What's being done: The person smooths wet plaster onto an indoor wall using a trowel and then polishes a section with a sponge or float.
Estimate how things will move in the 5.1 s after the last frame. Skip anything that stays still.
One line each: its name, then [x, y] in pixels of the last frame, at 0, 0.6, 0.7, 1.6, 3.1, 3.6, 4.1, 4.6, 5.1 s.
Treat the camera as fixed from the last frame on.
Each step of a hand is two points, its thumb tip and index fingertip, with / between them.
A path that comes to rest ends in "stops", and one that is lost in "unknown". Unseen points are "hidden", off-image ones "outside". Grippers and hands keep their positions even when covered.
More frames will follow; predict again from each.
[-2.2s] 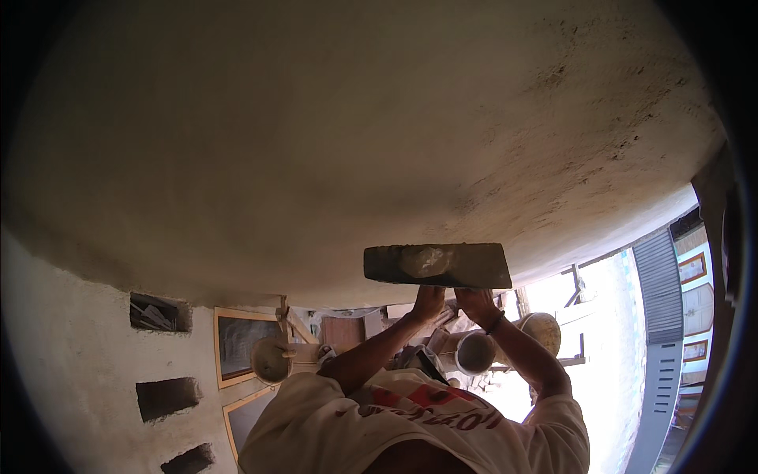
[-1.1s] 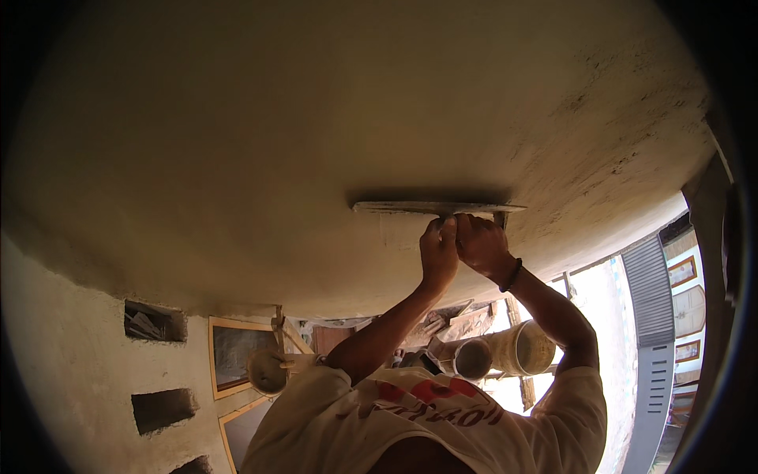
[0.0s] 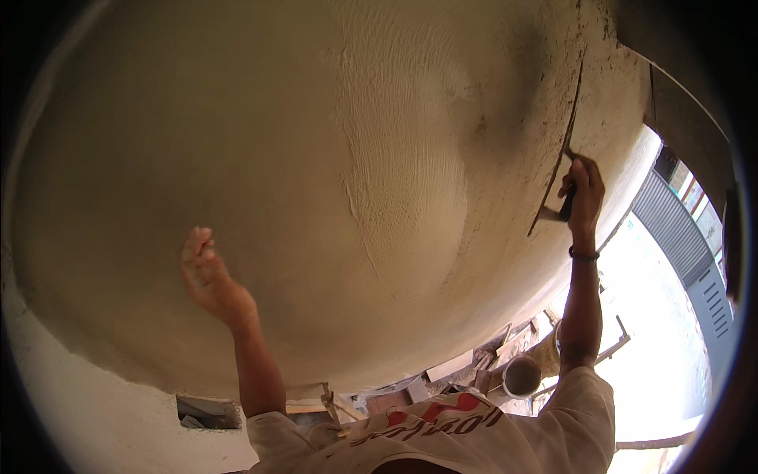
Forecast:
metal plastering trowel with black handle: [565, 152] [412, 294] [416, 278] [185, 55] [440, 50] [171, 163] outside [428, 45] [252, 122]
left hand: [208, 244]/[198, 227] [135, 238]/[104, 228] [138, 239]/[105, 229] [140, 248]/[113, 229] [142, 238]/[121, 221] [119, 279]/[101, 251] [126, 266]/[108, 259] stops
right hand: [577, 163]/[571, 162] [430, 298]/[418, 298] [438, 282]/[424, 282] [181, 8]/[209, 32] [460, 36]/[457, 57] [186, 173]/[203, 145] outside [454, 78]/[472, 79] [291, 124]/[303, 95]

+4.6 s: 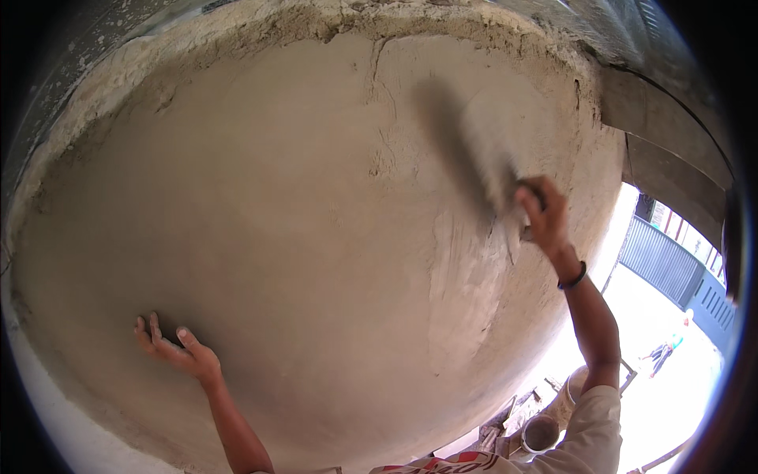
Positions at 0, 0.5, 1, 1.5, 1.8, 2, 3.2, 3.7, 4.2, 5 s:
metal plastering trowel with black handle: [495, 166] [367, 215] [447, 137] [430, 310] [409, 379] [402, 382] [405, 301] [397, 358] [203, 165] [221, 246]
left hand: [179, 329]/[151, 318] [179, 335]/[152, 321] [176, 334]/[152, 320] [167, 330]/[142, 312] [178, 322]/[150, 306] [176, 326]/[149, 312] [183, 328]/[153, 311] [194, 324]/[162, 306] [195, 332]/[166, 313] [140, 361]/[122, 358]
right hand: [516, 193]/[521, 191] [412, 223]/[421, 199] [486, 158]/[491, 140] [451, 317]/[458, 304] [416, 389]/[423, 380] [415, 392]/[419, 383] [431, 309]/[442, 290] [405, 369]/[403, 368] [228, 165]/[252, 134] [249, 246]/[259, 220]

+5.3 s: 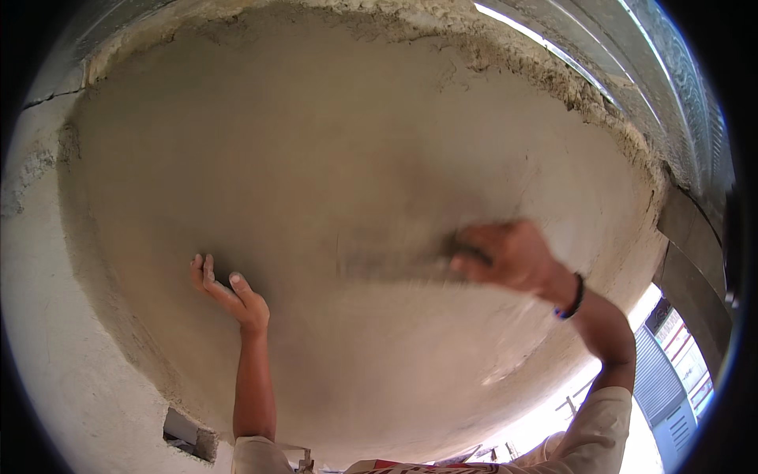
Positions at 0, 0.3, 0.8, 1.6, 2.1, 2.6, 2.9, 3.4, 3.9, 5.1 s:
metal plastering trowel with black handle: [420, 257] [441, 106] [532, 154] [354, 67] [387, 165] [390, 291] [355, 60] [351, 314] [277, 156] [412, 55]
left hand: [232, 275]/[205, 258] [237, 276]/[213, 259] [241, 272]/[217, 256] [203, 292]/[182, 280] [202, 290]/[183, 278] [205, 289]/[186, 278] [209, 286]/[188, 276] [203, 303]/[181, 294] [201, 309]/[173, 301] unknown
right hand: [460, 263]/[466, 238] [481, 123]/[484, 98] [545, 156]/[546, 164] [381, 60]/[398, 44] [407, 179]/[412, 156] [404, 301]/[411, 285] [378, 59]/[401, 42] [359, 320]/[360, 300] [294, 159]/[299, 133] [406, 72]/[420, 49]

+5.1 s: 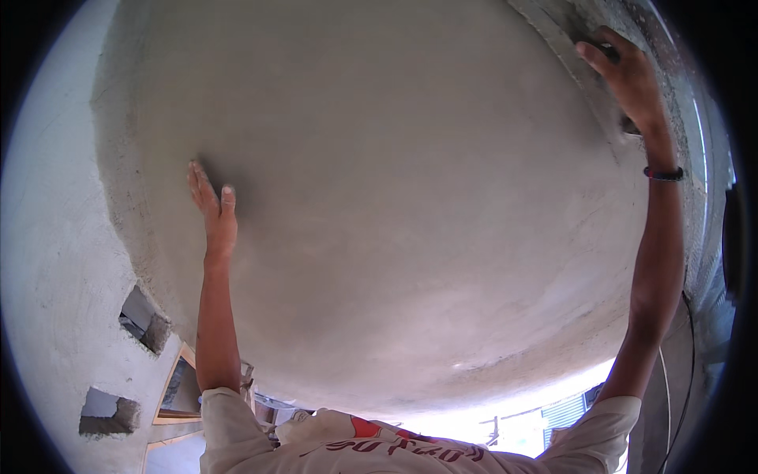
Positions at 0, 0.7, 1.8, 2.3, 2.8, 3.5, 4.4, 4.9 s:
metal plastering trowel with black handle: [576, 57] [626, 168] [604, 195] [584, 207] [583, 185] [608, 203] [558, 193] [630, 226]
right hand: [568, 66]/[579, 56] [634, 186]/[640, 175] [613, 213]/[621, 206] [587, 231]/[592, 231] [587, 224]/[598, 216] [616, 235]/[629, 223] [568, 224]/[576, 222] [626, 220]/[624, 222]

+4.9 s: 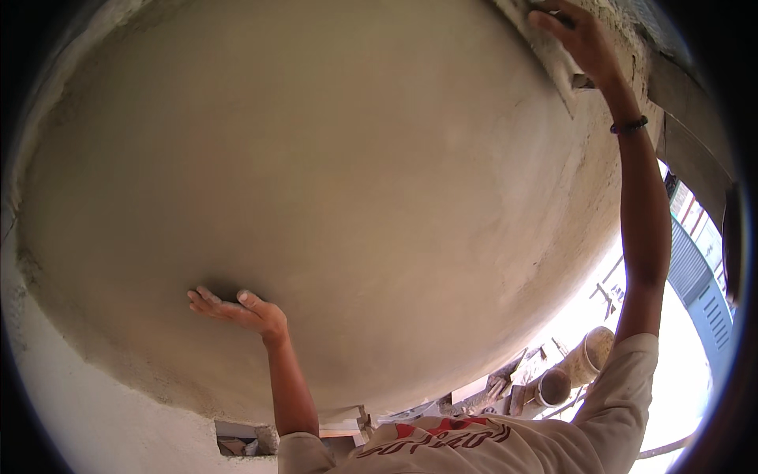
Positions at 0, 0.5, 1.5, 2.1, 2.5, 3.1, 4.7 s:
metal plastering trowel with black handle: [539, 36] [486, 213] [524, 166] [489, 275] [462, 315] [460, 345] [451, 301]
left hand: [239, 296]/[199, 287] [238, 288]/[197, 282] [225, 297]/[185, 294] [215, 290]/[177, 284] [224, 288]/[181, 279] [216, 287]/[179, 279] [230, 288]/[186, 284]
right hand: [524, 34]/[530, 37] [516, 232]/[521, 209] [550, 196]/[555, 179] [496, 288]/[501, 274] [467, 327]/[474, 318] [471, 341]/[466, 342] [460, 313]/[470, 303]

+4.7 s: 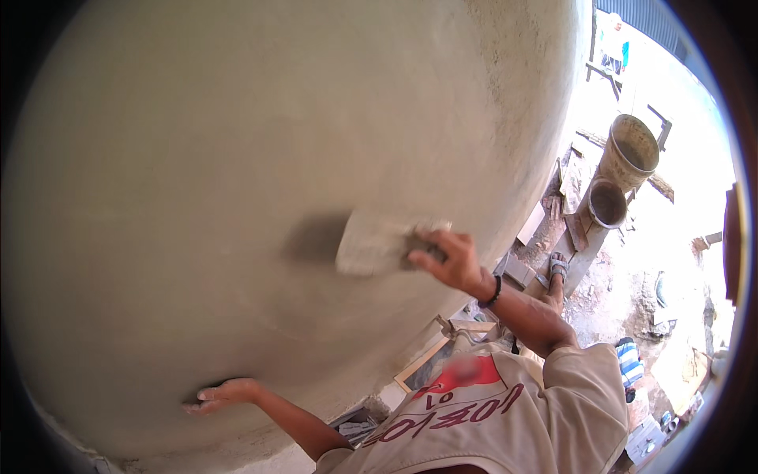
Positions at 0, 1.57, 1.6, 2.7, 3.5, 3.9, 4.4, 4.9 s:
metal plastering trowel with black handle: [391, 243] [479, 234] [467, 227] [298, 244] [396, 326] [301, 158] outside [228, 232]
left hand: [197, 397]/[185, 404] [190, 385]/[180, 398] [190, 384]/[180, 396] [205, 393]/[192, 404] [204, 396]/[191, 405] [206, 392]/[190, 402] stops
right hand: [412, 251]/[420, 226] [493, 223]/[488, 229] [486, 220]/[481, 226] [354, 260]/[345, 227] [415, 329]/[410, 314] [332, 172]/[304, 120] outside [265, 212]/[237, 181]

